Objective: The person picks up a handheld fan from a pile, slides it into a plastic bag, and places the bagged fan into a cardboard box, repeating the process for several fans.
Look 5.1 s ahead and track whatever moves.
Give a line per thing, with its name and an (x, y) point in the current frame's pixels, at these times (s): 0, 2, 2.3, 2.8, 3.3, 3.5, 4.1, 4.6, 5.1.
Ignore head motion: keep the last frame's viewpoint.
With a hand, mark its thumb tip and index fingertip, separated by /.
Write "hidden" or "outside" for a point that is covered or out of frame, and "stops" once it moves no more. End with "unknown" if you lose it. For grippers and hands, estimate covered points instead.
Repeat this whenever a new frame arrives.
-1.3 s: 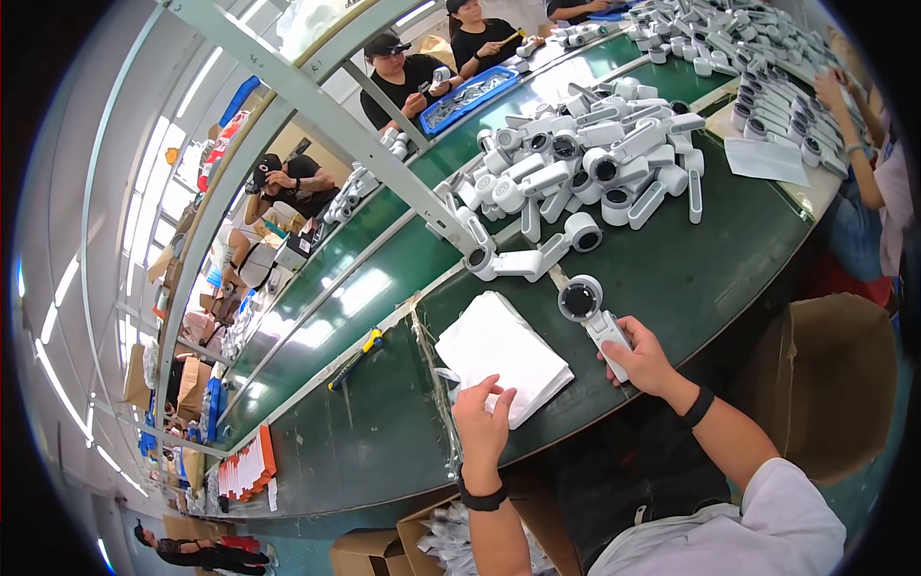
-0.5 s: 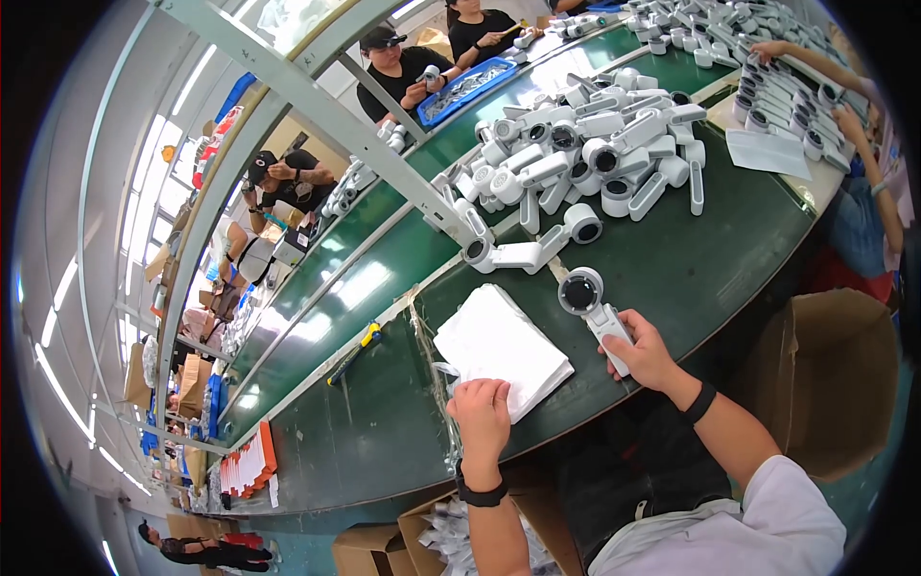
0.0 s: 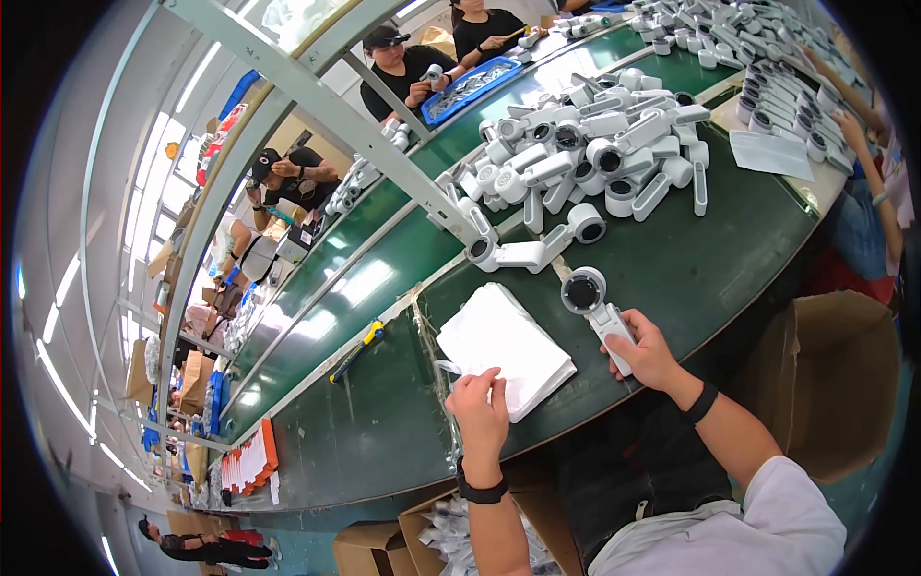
clear plastic bag: hidden hidden hidden hidden (499, 344) (500, 344) (495, 346) (491, 351) (497, 408)
left hand: (501, 380)/(499, 374) (496, 388)/(500, 379) (543, 384)/(538, 377) (526, 378)/(522, 372) (529, 366)/(527, 363) (532, 363)/(529, 360) (524, 371)/(523, 365) (521, 380)/(521, 372) (450, 403)/(453, 396)

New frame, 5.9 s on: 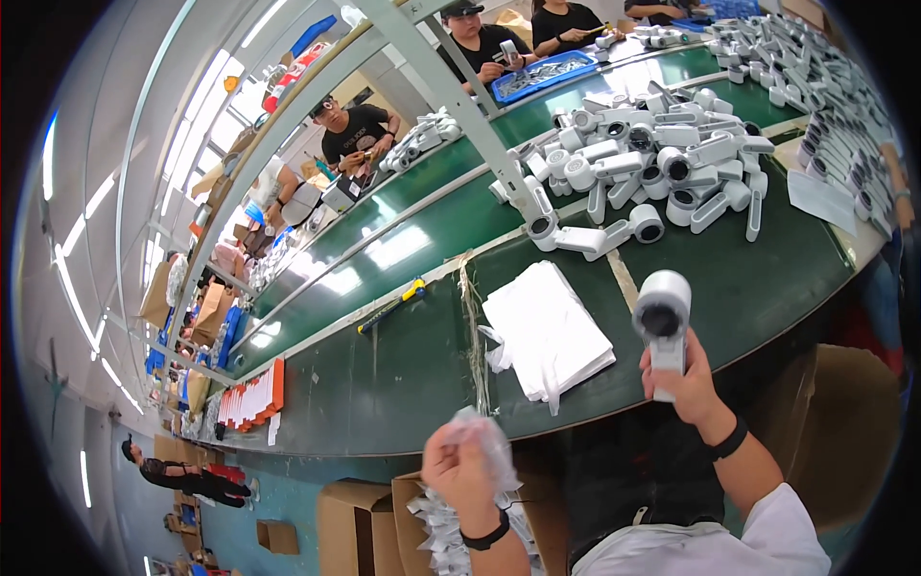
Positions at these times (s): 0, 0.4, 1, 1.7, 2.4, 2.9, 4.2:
white handheld fan: (663, 328) (565, 388) (551, 390) (528, 415) (605, 376) (691, 320) (692, 321)
clear plastic bag: (484, 446) (550, 442) (540, 440) (492, 431) (461, 416) (441, 380) (451, 381)
left hand: (470, 430)/(459, 424) (544, 426)/(525, 411) (515, 442)/(505, 431) (464, 450)/(467, 442) (433, 439)/(435, 432) (460, 385)/(460, 385) (456, 386)/(458, 387)
right hand: (652, 376)/(658, 341) (558, 443)/(564, 406) (555, 418)/(562, 396) (545, 436)/(544, 402) (588, 416)/(593, 383) (672, 352)/(676, 342) (675, 350)/(677, 335)

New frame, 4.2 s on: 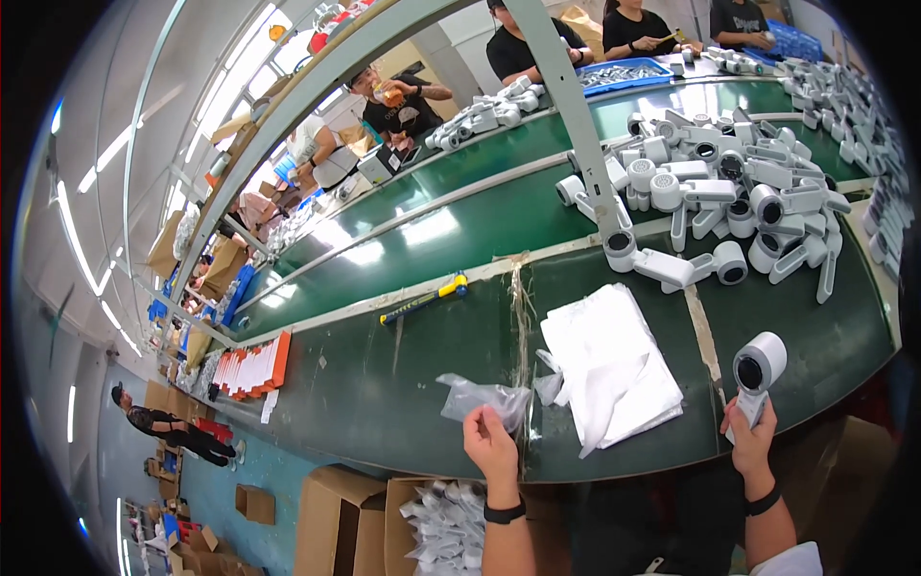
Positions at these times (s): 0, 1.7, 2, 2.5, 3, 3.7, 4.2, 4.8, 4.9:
white handheld fan: (755, 379) (746, 372) (750, 373) (632, 497) (577, 527) (575, 490) (576, 454) (546, 475) (539, 488)
clear plastic bag: (484, 400) (513, 434) (496, 436) (540, 444) (552, 463) (525, 451) (573, 451) (538, 471) (536, 486)
left hand: (489, 408)/(489, 408) (476, 457)/(471, 455) (474, 448)/(470, 443) (512, 454)/(507, 445) (524, 476)/(531, 472) (548, 497)/(550, 493) (591, 530)/(591, 525) (555, 511)/(552, 474) (547, 521)/(552, 477)
right hand: (733, 407)/(737, 390) (728, 403)/(730, 399) (731, 403)/(732, 397) (648, 530)/(638, 487) (602, 547)/(599, 472) (584, 510)/(579, 464) (581, 485)/(582, 428) (577, 497)/(577, 472) (588, 487)/(580, 468)

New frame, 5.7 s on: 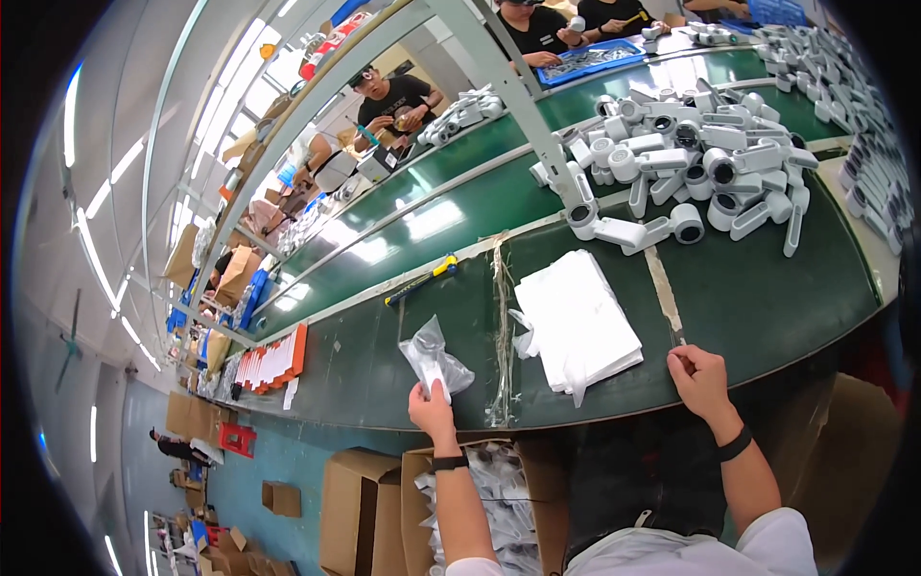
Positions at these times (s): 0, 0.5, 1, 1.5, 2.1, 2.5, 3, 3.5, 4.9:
white handheld fan: (606, 228) (606, 228) (606, 228) (606, 228) (606, 228) (606, 228) (606, 228) (606, 228) (690, 272)
left hand: (432, 379)/(422, 382) (450, 380)/(428, 376) (433, 397)/(427, 394) (450, 385)/(437, 373) (433, 382)/(423, 375) (441, 390)/(420, 385) (446, 404)/(429, 391) (410, 398)/(396, 394) (568, 396)/(556, 376)
right hand: (672, 359)/(672, 356) (681, 355)/(682, 354) (679, 356)/(680, 355) (678, 357)/(680, 356) (676, 358)/(678, 355) (677, 358)/(678, 356) (677, 358)/(679, 357) (672, 362)/(673, 360) (721, 332)/(702, 308)

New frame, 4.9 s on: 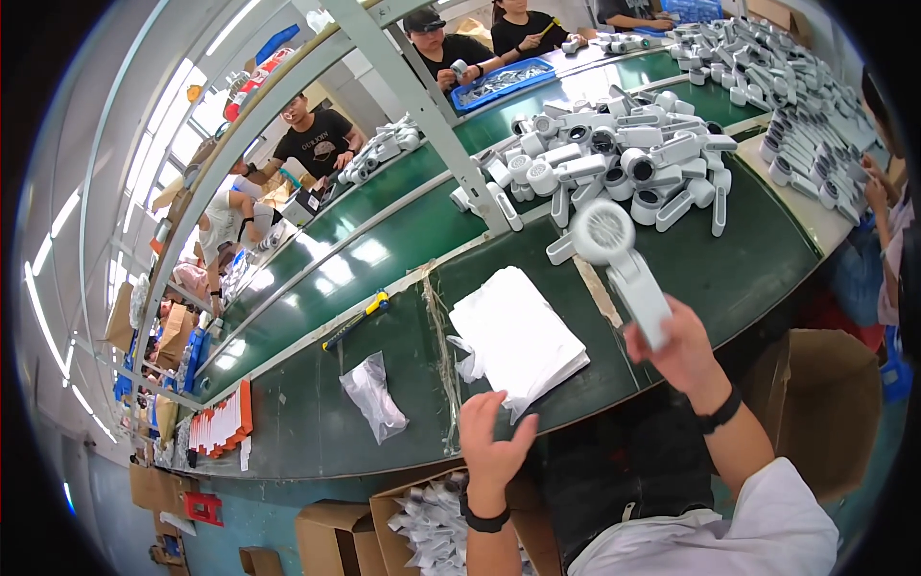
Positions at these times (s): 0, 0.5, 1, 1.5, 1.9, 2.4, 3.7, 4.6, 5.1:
white handheld fan: (622, 266) (641, 350) (623, 318) (631, 421) (603, 416) (602, 387) (371, 446) (364, 406) (364, 406)
clear plastic bag: (520, 353) (534, 354) (568, 382) (577, 382) (573, 390) (559, 371) (373, 444) (364, 404) (364, 404)
white handheld fan: (567, 245) (567, 245) (567, 245) (567, 245) (567, 245) (567, 245) (567, 245) (567, 245) (592, 231)
left hand: (521, 411)/(505, 394) (565, 394)/(559, 395) (535, 403)/(529, 399) (549, 384)/(550, 375) (550, 398)/(553, 386) (581, 405)/(569, 387) (409, 474)/(394, 462) (450, 408)/(448, 406) (457, 406)/(461, 406)
right hand: (663, 318)/(639, 299) (614, 403)/(611, 379) (602, 366)/(603, 354) (648, 448)/(627, 393) (623, 426)/(596, 386) (609, 404)/(604, 361) (593, 397)/(591, 391) (606, 363)/(603, 350) (556, 248)/(572, 232)

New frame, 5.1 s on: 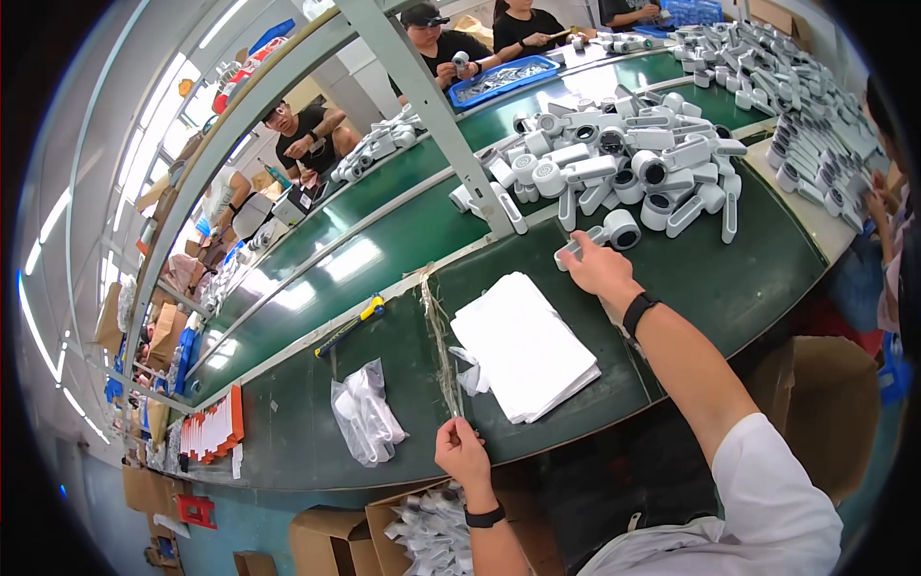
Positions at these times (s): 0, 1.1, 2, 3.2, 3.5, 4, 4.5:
white handheld fan: (600, 238) (642, 337) (662, 329) (664, 336) (664, 337) (655, 373) (617, 345)
clear plastic bag: hidden (522, 343) (522, 343) (522, 343) (524, 345) (541, 359) (555, 376)
left hand: (458, 419)/(461, 419) (549, 385)/(544, 384) (537, 384)/(531, 379) (530, 381)/(529, 374) (528, 377)/(525, 371) (554, 382)/(549, 375) (565, 391)/(563, 387)
right hand: (562, 254)/(578, 237) (651, 334)/(646, 341) (666, 342)/(661, 338) (664, 356)/(663, 338) (663, 358)/(662, 339) (654, 401)/(652, 376) (595, 386)/(611, 356)

